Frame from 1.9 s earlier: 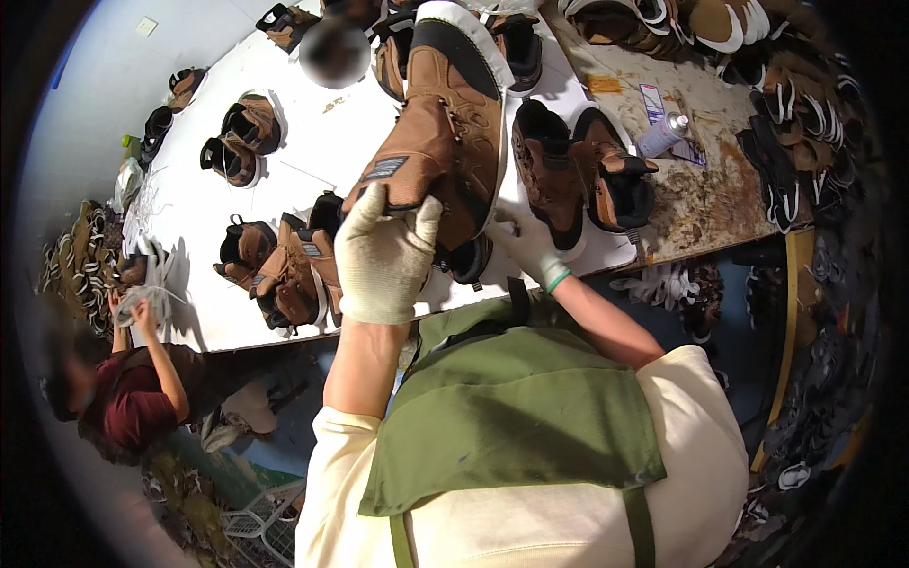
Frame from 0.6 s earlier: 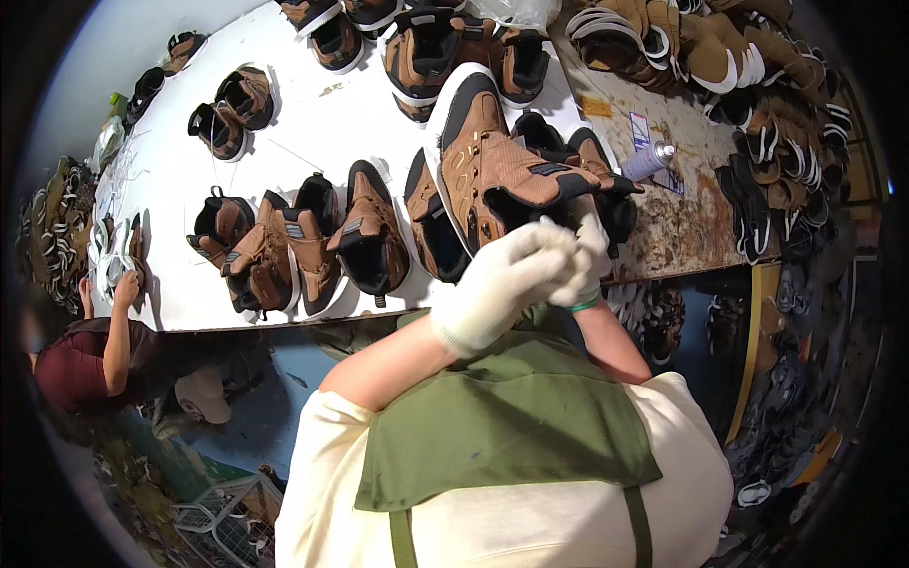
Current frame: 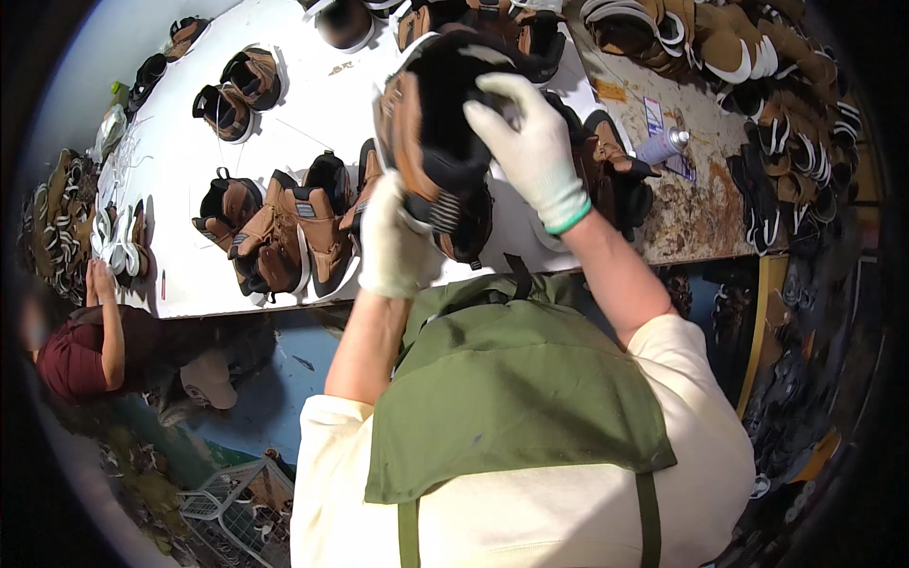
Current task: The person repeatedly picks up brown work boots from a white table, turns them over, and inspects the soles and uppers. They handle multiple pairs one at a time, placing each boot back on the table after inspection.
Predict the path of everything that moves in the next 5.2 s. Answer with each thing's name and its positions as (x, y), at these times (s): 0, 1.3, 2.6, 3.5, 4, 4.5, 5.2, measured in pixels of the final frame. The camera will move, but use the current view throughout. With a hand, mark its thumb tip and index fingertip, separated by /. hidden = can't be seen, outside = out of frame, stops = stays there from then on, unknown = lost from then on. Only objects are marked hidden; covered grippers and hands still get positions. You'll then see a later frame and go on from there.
brown work boot with black trim and white sole: (440, 121) (544, 183) (537, 185) (519, 111) (460, 117) (518, 144) (518, 173)
brown work boot with black trim and white sole: (466, 230) (466, 230) (466, 230) (466, 230) (466, 230) (466, 230) (438, 191)
left hand: (394, 170)/(418, 155) (529, 93)/(537, 102) (518, 105)/(522, 112) (436, 55)/(488, 56) (387, 170)/(408, 143) (492, 207)/(489, 173) (459, 242)/(445, 235)
right hand: (477, 113)/(487, 86) (595, 181)/(579, 189) (586, 192)/(576, 200) (637, 188)/(642, 174) (534, 167)/(537, 141) (557, 171)/(556, 152) (557, 185)/(564, 157)

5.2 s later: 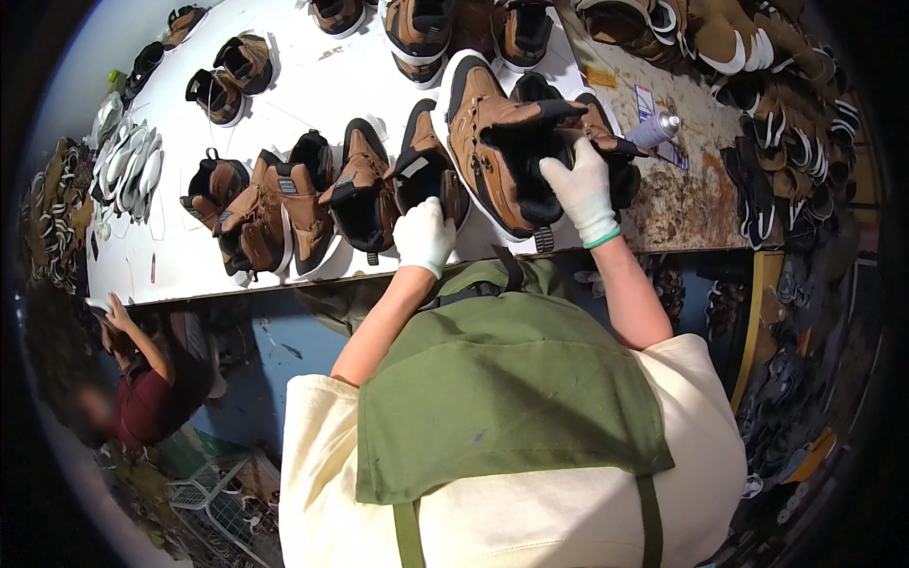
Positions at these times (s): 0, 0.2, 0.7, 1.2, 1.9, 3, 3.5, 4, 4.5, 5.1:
brown work boot with black trim and white sole: (507, 148) (499, 157) (505, 165) (498, 164) (497, 163) (489, 169) stops
left hand: (449, 221)/(434, 214) (442, 218)/(425, 213) (439, 220)/(424, 217) stops
right hand: (546, 158)/(553, 132) (537, 167)/(543, 142) (540, 180)/(552, 166) (532, 181)/(546, 172) (521, 193)/(540, 184) (497, 203)/(526, 194) stops

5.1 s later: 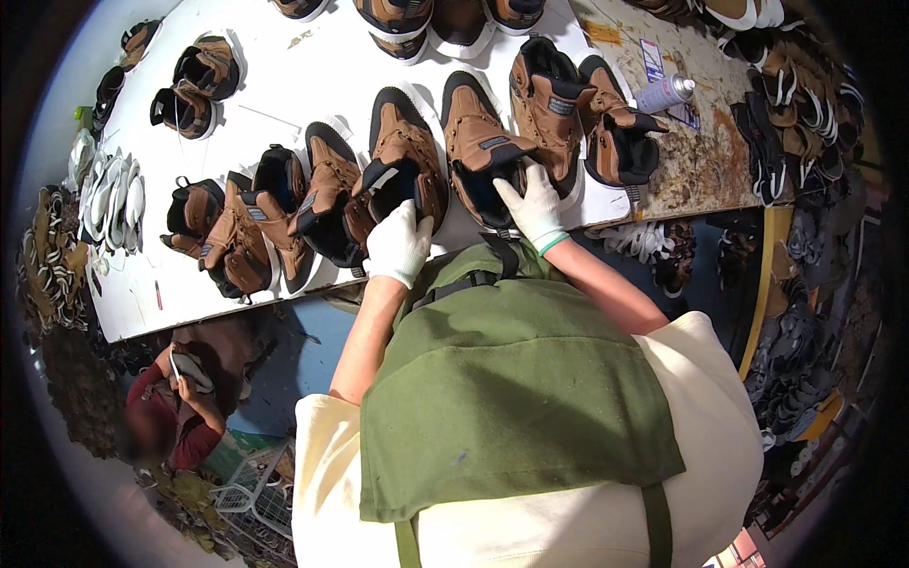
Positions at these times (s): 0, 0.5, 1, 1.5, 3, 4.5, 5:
brown work boot with black trim and white sole: (481, 148) (482, 148) (482, 148) (478, 147) (547, 154) (482, 150) (482, 127)
left hand: (428, 217)/(412, 217) (434, 217)/(417, 216) (434, 216)/(416, 214) (429, 216)/(410, 216) (427, 214)/(408, 216) (435, 211)/(411, 210) (410, 205)/(400, 196)
right hand: (494, 183)/(524, 168) (494, 184)/(524, 162) (493, 184)/(525, 165) (492, 185)/(519, 172) (525, 62)/(480, 73) (464, 95)/(439, 94) (450, 68)/(424, 71)

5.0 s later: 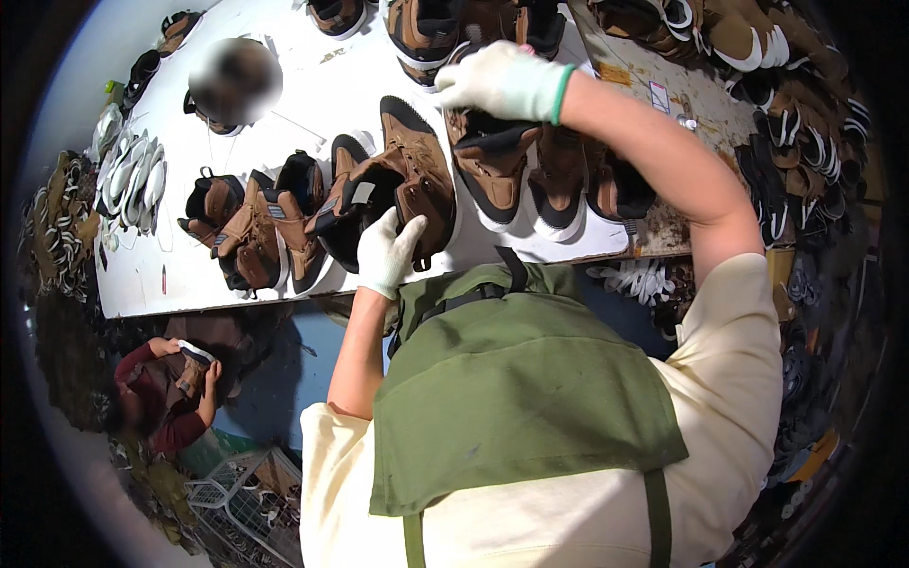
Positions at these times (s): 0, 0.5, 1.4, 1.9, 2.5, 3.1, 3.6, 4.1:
brown work boot with black trim and white sole: (493, 153) (539, 35) (620, 53) (654, 67) (656, 74) (680, 87) (740, 128) (738, 122)
brown work boot with black trim and white sole: (412, 182) (447, 186) (480, 179) (478, 187) (482, 186) (478, 194) (484, 198) (479, 192)
left hand: (420, 220)/(412, 212) (451, 217)/(443, 211) (489, 216)/(474, 209) (481, 216)/(472, 212) (485, 210)/(475, 204) (468, 214)/(464, 213) (472, 212)/(462, 216) (474, 213)/(465, 205)
right hand: (469, 96)/(445, 97) outside (701, 26)/(702, 12) (710, 47)/(709, 37) (718, 69)/(730, 71) (718, 92)/(728, 88) (752, 137)/(756, 136) (759, 142)/(763, 143)

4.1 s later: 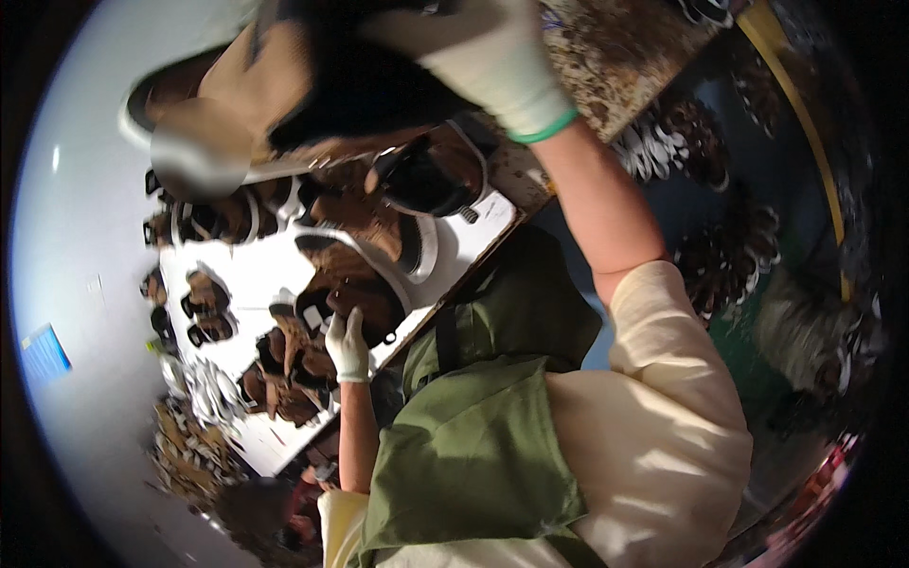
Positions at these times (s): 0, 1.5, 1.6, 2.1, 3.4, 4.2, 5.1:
brown work boot with black trim and white sole: (291, 92) (367, 155) (378, 163) (416, 225) (296, 292) (347, 271) (349, 270)
brown work boot with black trim and white sole: (351, 287) (324, 293) (293, 304) (310, 310) (331, 297) stops
left hand: (354, 309)/(354, 301) (335, 335)/(323, 317) (299, 348)/(291, 331) (270, 313)/(275, 306) (300, 311)/(305, 296) (301, 317)/(306, 302) (301, 322)/(304, 306)
right hand: (375, 19)/outside (431, 167)/(430, 132) (443, 181)/(452, 133) (492, 296)/(511, 253) (329, 297)/(340, 297) (384, 289)/(384, 279) (382, 293)/(384, 268)

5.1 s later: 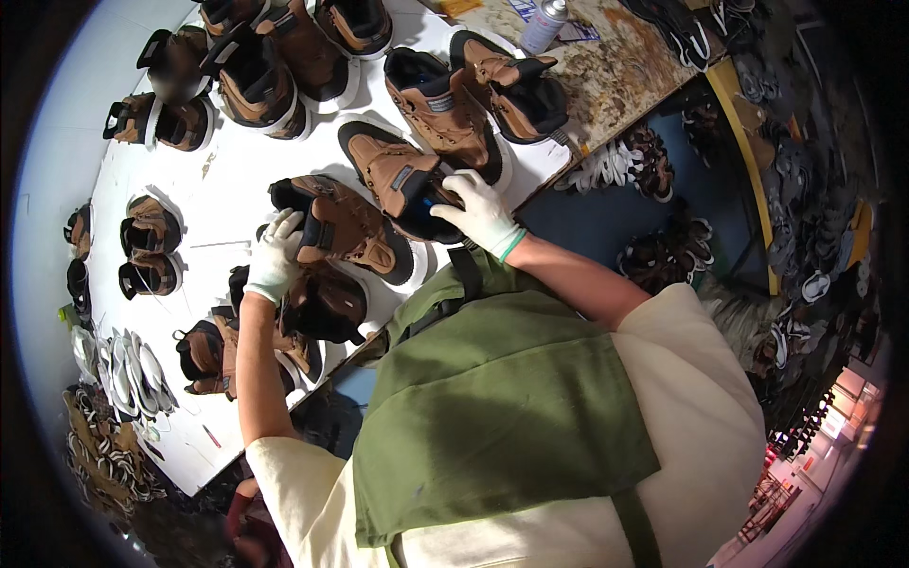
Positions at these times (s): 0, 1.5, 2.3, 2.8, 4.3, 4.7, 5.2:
left hand: (296, 255)/(307, 232) (287, 257)/(285, 228) (287, 262)/(282, 231) (305, 298)/(287, 284) (314, 309)/(302, 295) unknown
right hand: (437, 210)/(448, 183) (463, 248)/(468, 232) (454, 193)/(462, 171) (478, 164)/(494, 162) (462, 180)/(474, 147) (529, 114)/(549, 87) (531, 123)/(543, 94)

